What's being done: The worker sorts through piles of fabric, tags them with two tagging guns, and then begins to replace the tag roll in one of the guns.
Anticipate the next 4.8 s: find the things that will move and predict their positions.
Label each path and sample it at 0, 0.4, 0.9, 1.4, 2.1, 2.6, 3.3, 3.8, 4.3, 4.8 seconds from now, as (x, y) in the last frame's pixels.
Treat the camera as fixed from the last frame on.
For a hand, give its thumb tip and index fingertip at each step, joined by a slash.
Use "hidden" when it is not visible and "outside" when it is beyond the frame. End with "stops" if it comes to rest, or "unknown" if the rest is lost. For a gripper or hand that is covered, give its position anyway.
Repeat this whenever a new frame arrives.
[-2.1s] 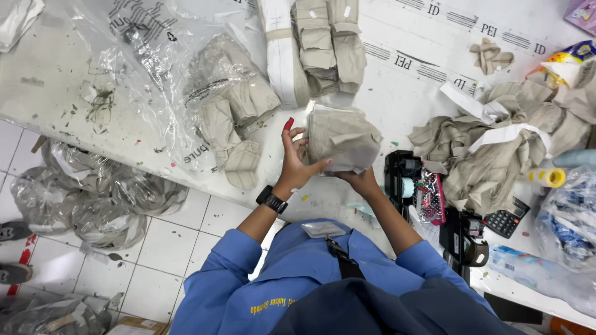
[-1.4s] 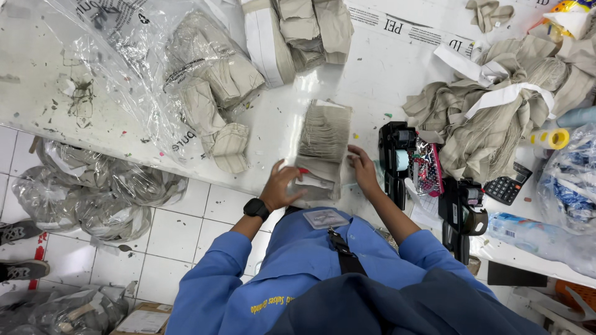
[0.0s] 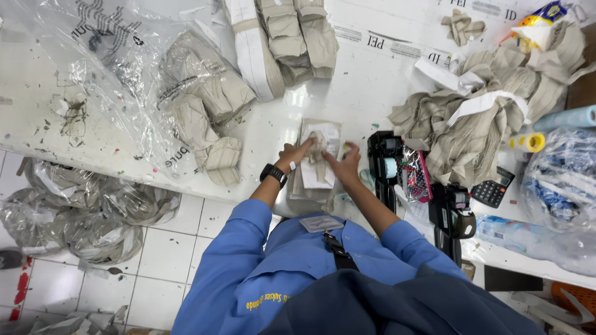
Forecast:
stack of beige fabric pieces: (317, 160) (329, 157) (330, 141) (327, 147) (323, 162) (326, 162) (325, 158) (322, 157) stops
left hand: (317, 143)/(291, 152) (329, 156)/(310, 141) (293, 175)/(314, 156) (327, 146)/(311, 129) (324, 167)/(326, 158) (324, 169)/(323, 165) (325, 136)/(317, 133) (329, 145)/(319, 126) (304, 165)/(290, 147) (333, 181)/(317, 148)
right hand: (323, 159)/(348, 150) (335, 154)/(337, 152) (349, 167)/(332, 153) (337, 151)/(348, 152) (350, 147)/(354, 139) (328, 201)/(327, 203) (338, 143)/(341, 158) (330, 154)/(347, 143) (327, 151)/(352, 151) (325, 161)/(330, 139)

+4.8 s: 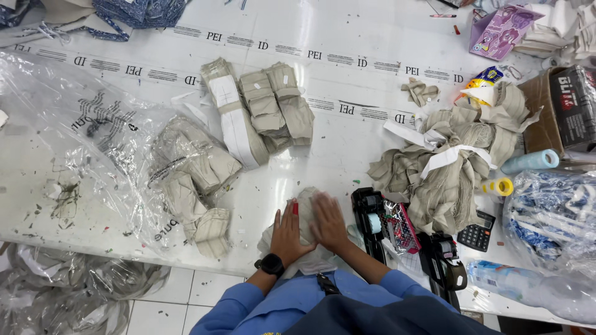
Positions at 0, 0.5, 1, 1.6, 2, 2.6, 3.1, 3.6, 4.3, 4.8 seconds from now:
stack of beige fabric pieces: (304, 223) (296, 245) (294, 251) (316, 238) stops
black tagging gun with light blue roll: (370, 221) (371, 220) (371, 221) (369, 245) (374, 243) (370, 246) (370, 247) (373, 250) stops
left hand: (319, 244)/(300, 213) (301, 268)/(297, 237) (328, 256)/(322, 226) (376, 224)/(378, 224) (370, 224)/(375, 219) (371, 228)/(379, 223) (371, 231)/(382, 224) (372, 231)/(379, 225) (390, 258)/(365, 217) (390, 258)/(366, 218)
right hand: (309, 225)/(312, 204) (369, 239)/(381, 223) (369, 252)/(383, 238) (376, 272)/(380, 252) (385, 271)/(384, 249) (388, 274)/(384, 251) (386, 275)/(384, 252) (385, 279)/(384, 251) (371, 229)/(368, 226) (366, 224)/(365, 227)

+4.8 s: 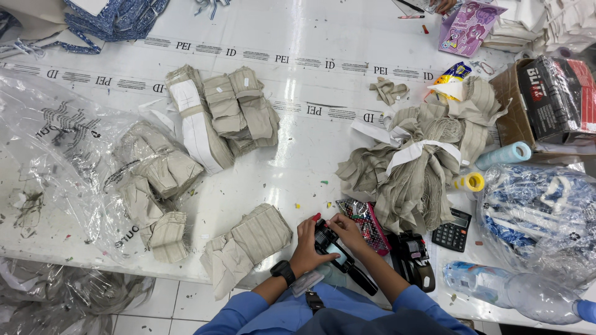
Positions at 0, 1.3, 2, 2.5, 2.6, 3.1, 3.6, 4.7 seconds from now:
stack of beige fabric pieces: (247, 246) (245, 245) (240, 252) (243, 253) (237, 255) (248, 237) (248, 229) (260, 234)
black tagging gun with light blue roll: (339, 253) (333, 250) (329, 253) (328, 243) (329, 247) (329, 247) (330, 241) (317, 274)
left hand: (344, 260)/(322, 219) (279, 245)/(271, 229) (267, 240)/(249, 223) (246, 235)/(234, 219) (222, 239)/(196, 240) (245, 248)/(241, 244) (283, 250)/(275, 215) (280, 235)/(282, 232)
right hand: (330, 226)/(329, 230) (339, 281)/(348, 264) (323, 286)/(337, 283) (305, 263)/(317, 247) (286, 252)/(290, 241) (280, 223)/(291, 212) (322, 276)/(340, 261) (313, 308)/(324, 309)

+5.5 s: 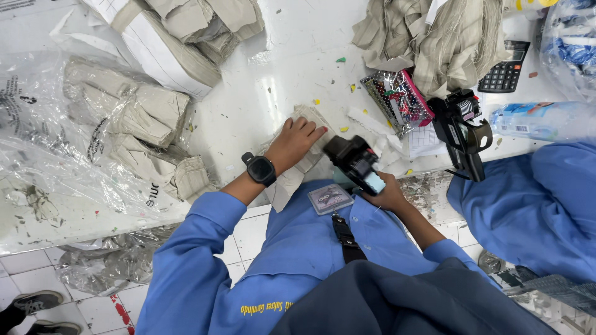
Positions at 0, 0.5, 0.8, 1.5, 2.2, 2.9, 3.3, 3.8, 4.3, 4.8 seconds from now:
black tagging gun with light blue roll: (356, 166) (360, 167) (357, 163) (356, 161) (356, 157) (358, 159) (355, 158) (367, 160) (360, 158) (369, 159)
left hand: (311, 142)/(320, 139) (310, 141)/(316, 137) (322, 130)/(316, 136) (321, 132)/(319, 133) (317, 134)/(318, 134) stops

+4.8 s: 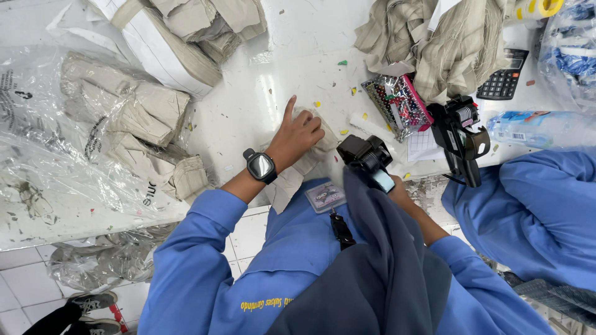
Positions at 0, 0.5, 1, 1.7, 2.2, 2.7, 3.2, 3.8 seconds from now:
black tagging gun with light blue roll: (367, 162) (355, 158) (367, 130) stops
left hand: (315, 138)/(315, 138) (317, 138)/(316, 139) (308, 149)/(309, 152) (311, 155)/(316, 150) (323, 141)/(320, 145) (319, 145)/(317, 146) (321, 148)/(315, 154) (327, 146)/(332, 138)
right hand: (369, 193)/(372, 187) (365, 186)/(366, 170) (367, 157)/(380, 158) (333, 149)/(330, 145) (344, 151)/(336, 143) (340, 146)/(335, 146) (338, 146)/(338, 149) (317, 169)/(315, 170)

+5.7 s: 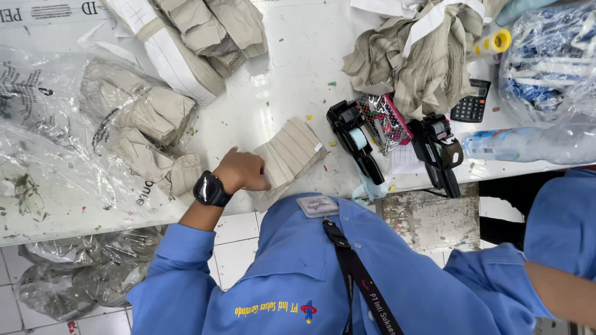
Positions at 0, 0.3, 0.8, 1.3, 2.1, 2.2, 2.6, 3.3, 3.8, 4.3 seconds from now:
stack of beige fabric pieces: (287, 156) (286, 163) (284, 163) (285, 162) (285, 161) (283, 159) (284, 159) (281, 159) (277, 161) (276, 164)
black tagging gun with light blue roll: (354, 139) (351, 139) (350, 166) (351, 175) (350, 175) (338, 169) (341, 167) (344, 114) stops
black tagging gun with brown roll cover: (437, 152) (437, 152) (437, 152) (437, 152) (437, 152) (437, 152) (437, 152) (437, 152) (434, 149) (413, 185)
left hand: (272, 186)/(263, 181) (304, 151)/(305, 150) (300, 151)/(305, 148) (303, 146)/(300, 150) (304, 143)/(299, 146) (304, 143)/(300, 146) (303, 142)/(300, 146) (253, 184)/(266, 178) (294, 192)/(305, 157) (304, 177)/(301, 160)

